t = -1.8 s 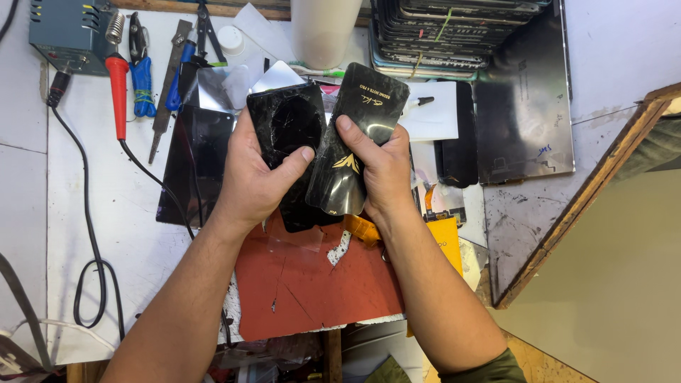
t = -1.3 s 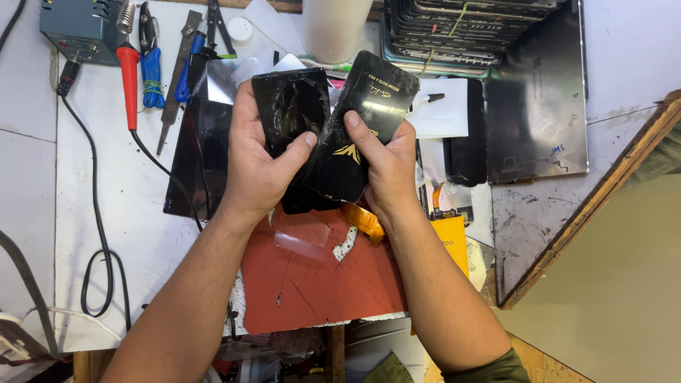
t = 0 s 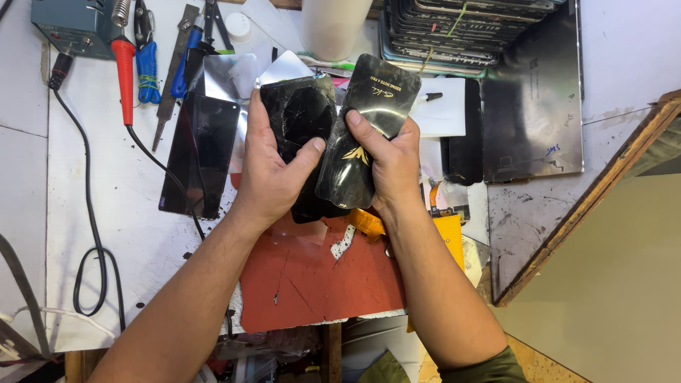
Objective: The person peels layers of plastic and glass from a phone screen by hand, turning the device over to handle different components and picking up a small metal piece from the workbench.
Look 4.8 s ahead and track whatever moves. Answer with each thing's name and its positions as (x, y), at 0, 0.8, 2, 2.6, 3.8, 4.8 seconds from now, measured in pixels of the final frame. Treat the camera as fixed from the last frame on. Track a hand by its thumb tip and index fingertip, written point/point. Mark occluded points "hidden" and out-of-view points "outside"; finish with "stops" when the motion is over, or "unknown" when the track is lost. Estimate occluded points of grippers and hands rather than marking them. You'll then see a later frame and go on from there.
left hand: (317, 142)/(283, 77) (318, 141)/(284, 78) (315, 125)/(293, 85) (314, 127)/(286, 78) (320, 132)/(291, 78) (321, 130)/(289, 76)

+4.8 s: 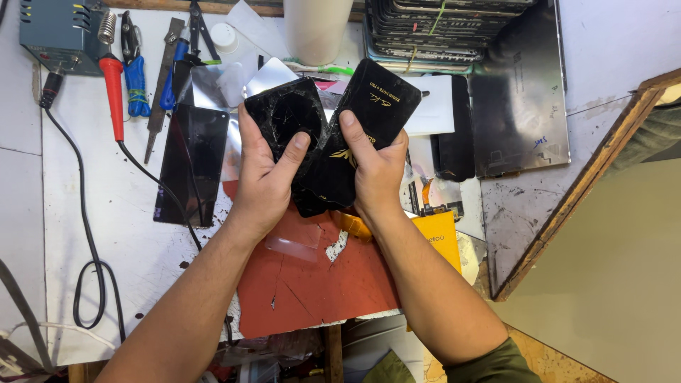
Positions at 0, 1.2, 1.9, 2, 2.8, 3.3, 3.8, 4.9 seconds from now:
right hand: (344, 115)/(346, 111) (360, 106)/(355, 100) (369, 100)/(360, 96) (368, 102)/(357, 97) (354, 109)/(351, 105) (357, 109)/(355, 102) (362, 106)/(357, 98) (360, 104)/(358, 96)

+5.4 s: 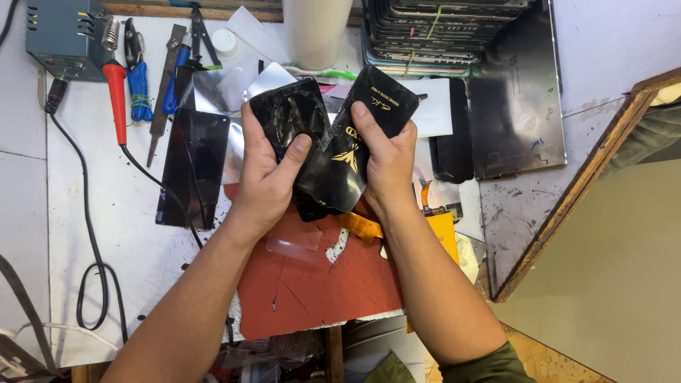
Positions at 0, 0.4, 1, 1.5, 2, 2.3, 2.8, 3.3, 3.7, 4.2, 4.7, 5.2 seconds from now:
left hand: (306, 138)/(271, 85) (308, 140)/(274, 88) (307, 138)/(276, 89) (308, 141)/(275, 92) (308, 142)/(271, 91) (311, 143)/(277, 94) (311, 144)/(279, 95) (308, 144)/(276, 95) (311, 144)/(276, 93) (312, 146)/(280, 97) (310, 145)/(274, 95) (312, 147)/(275, 95)

